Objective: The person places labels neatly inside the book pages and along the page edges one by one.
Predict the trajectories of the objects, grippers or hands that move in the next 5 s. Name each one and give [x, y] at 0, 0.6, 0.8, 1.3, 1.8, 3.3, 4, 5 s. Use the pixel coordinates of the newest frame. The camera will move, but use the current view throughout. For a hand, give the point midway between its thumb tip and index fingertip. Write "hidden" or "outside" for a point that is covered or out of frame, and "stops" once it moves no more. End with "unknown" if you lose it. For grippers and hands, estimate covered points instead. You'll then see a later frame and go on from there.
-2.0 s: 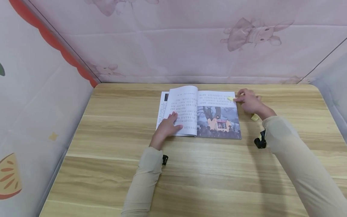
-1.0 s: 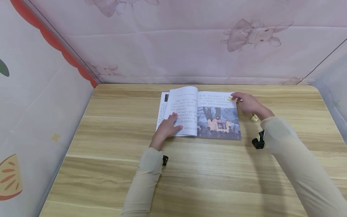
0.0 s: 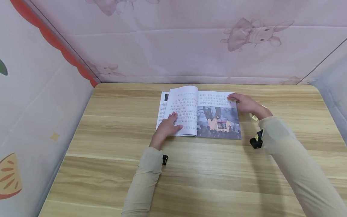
right hand: [230, 100] [230, 99] [229, 99] [229, 101] [232, 100] [232, 102] [245, 96] [256, 112]

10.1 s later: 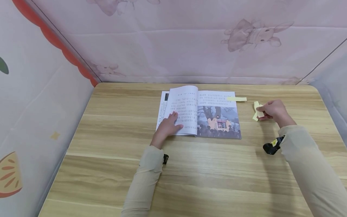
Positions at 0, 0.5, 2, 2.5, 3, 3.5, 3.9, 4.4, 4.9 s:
yellow paper label strip: [260, 110] [260, 108] [266, 107] [263, 102] [252, 103] [245, 103] [241, 103] [238, 103] [236, 103]
right hand: [256, 111] [255, 111] [262, 106] [260, 102] [250, 101] [244, 101] [240, 102] [238, 102] [236, 102]

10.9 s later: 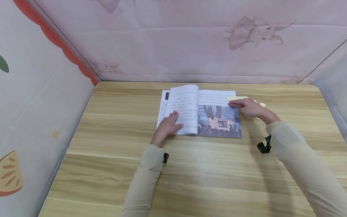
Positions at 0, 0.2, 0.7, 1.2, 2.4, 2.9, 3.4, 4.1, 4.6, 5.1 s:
right hand: [232, 106] [232, 106] [233, 104] [233, 105] [242, 100] [253, 101] [257, 105] [259, 109] stops

